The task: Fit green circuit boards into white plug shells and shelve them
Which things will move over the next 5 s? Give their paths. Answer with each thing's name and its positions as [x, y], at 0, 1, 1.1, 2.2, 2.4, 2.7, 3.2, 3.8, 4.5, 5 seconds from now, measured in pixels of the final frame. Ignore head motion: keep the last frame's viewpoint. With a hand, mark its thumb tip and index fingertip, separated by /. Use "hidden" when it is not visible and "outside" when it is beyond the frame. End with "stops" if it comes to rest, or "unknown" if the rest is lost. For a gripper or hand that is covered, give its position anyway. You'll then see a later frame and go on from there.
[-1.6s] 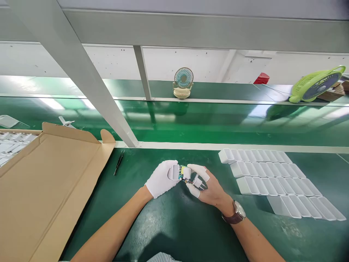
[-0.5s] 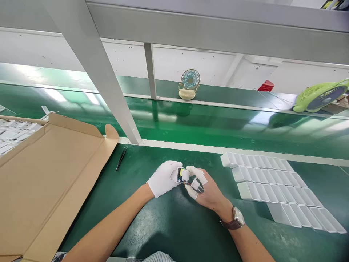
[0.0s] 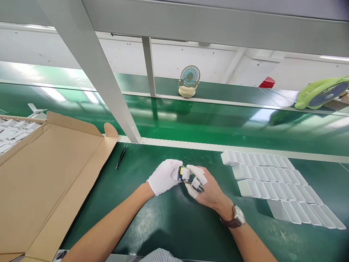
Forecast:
white plug shell: [178, 173] [179, 176] [179, 176] [181, 171] [182, 172] [182, 172] [182, 173] [185, 173] [183, 177] [182, 167]
green circuit board with wired plug cap: [184, 173] [182, 175] [183, 176] [178, 168] [180, 168] [179, 168] [179, 168] [186, 166] [181, 173] [188, 156]
left hand: [182, 178]/[184, 169] [180, 181]/[182, 174] [180, 181]/[182, 176] [181, 170]/[179, 158] [183, 171]/[180, 157] [184, 170]/[181, 157] [183, 171]/[180, 158] [165, 159]/[167, 150] [180, 174]/[180, 169] [179, 176]/[173, 156]
right hand: [191, 183]/[188, 166] [185, 184]/[186, 167] [184, 185]/[187, 166] [189, 185]/[182, 179] [189, 185]/[182, 178] [190, 183]/[183, 174] [186, 182]/[182, 169] [191, 182]/[185, 172] [185, 183]/[180, 172] [187, 172]/[184, 161]

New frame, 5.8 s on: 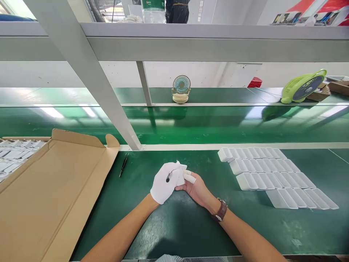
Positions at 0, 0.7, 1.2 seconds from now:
left hand: [176, 173]/[180, 167] [176, 174]/[180, 167] [179, 176]/[176, 161]

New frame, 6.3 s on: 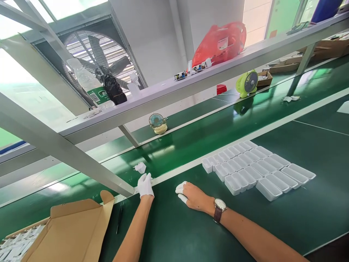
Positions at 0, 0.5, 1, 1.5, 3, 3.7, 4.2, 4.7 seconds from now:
white plug shell: [207, 166] [207, 166] [207, 166] [207, 166] [207, 166] [207, 166] [158, 186] [159, 188]
right hand: [181, 196]/[175, 193] [175, 213]/[173, 215] [174, 215]/[174, 215] [182, 198]/[180, 195] [180, 184]/[177, 182] [179, 181]/[176, 180] [176, 192]/[174, 180] [175, 193]/[173, 180]

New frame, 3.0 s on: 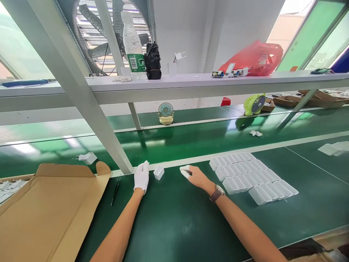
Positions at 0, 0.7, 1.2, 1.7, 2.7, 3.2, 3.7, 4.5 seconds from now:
green circuit board with wired plug cap: [256, 133] [256, 133] [256, 133] [256, 133] [256, 133] [220, 137] [201, 139] [184, 196]
left hand: [148, 162]/[150, 164] [151, 164]/[152, 169] [159, 167]/[158, 163] [154, 166]/[155, 166] [144, 162]/[147, 161] unknown
right hand: [184, 173]/[180, 171] [183, 170]/[179, 169] [178, 179]/[177, 168] [177, 180]/[176, 168] [202, 147]/[203, 143] [223, 141]/[225, 139] [203, 141]/[204, 139] [188, 198]/[186, 183]

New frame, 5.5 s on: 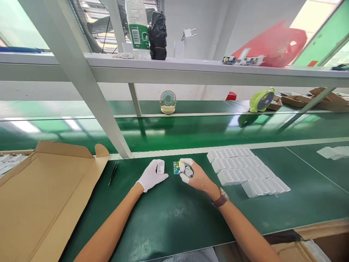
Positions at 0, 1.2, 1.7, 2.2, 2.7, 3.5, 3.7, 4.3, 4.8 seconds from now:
white plug shell: [160, 168] [167, 179] [167, 180] [170, 180] [169, 178] [168, 175] [167, 176] [167, 178] [170, 170]
green circuit board with wired plug cap: [178, 167] [167, 168] [167, 168] [169, 168] [168, 166] [166, 163] [166, 164] [164, 168] [161, 161]
left hand: [166, 174]/[164, 163] [168, 180]/[168, 177] [168, 181]/[168, 177] [171, 181]/[169, 179] unknown
right hand: [183, 175]/[180, 161] [174, 185]/[173, 169] [173, 186]/[172, 170] [172, 186]/[172, 169] [181, 173]/[175, 167] [174, 184]/[167, 179] [175, 184]/[167, 180] [173, 183]/[166, 176] [176, 176]/[169, 168]

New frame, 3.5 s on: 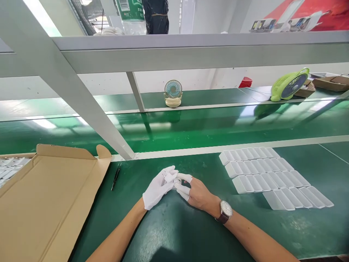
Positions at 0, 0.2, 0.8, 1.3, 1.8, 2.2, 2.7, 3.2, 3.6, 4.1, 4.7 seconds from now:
white plug shell: [174, 180] [174, 181] [174, 183] [174, 179] [175, 183] [178, 183] [178, 183] [179, 183] [179, 181] [179, 182] [181, 185]
left hand: [175, 183]/[175, 170] [175, 185]/[177, 173] [169, 184]/[172, 176] [161, 175]/[162, 162] [173, 185]/[175, 174] [174, 184]/[173, 176] [174, 184]/[174, 176] [174, 184]/[174, 175] [174, 184]/[174, 175] [174, 183]/[174, 176] [182, 189]/[179, 171]
right hand: [182, 192]/[174, 187] [183, 192]/[174, 187] [181, 191]/[173, 183] [184, 185]/[176, 178] [183, 189]/[176, 180] [181, 189]/[177, 178] [181, 191]/[176, 178] [182, 192]/[181, 180] [183, 192]/[184, 182] [182, 190]/[176, 179] [186, 179]/[180, 178]

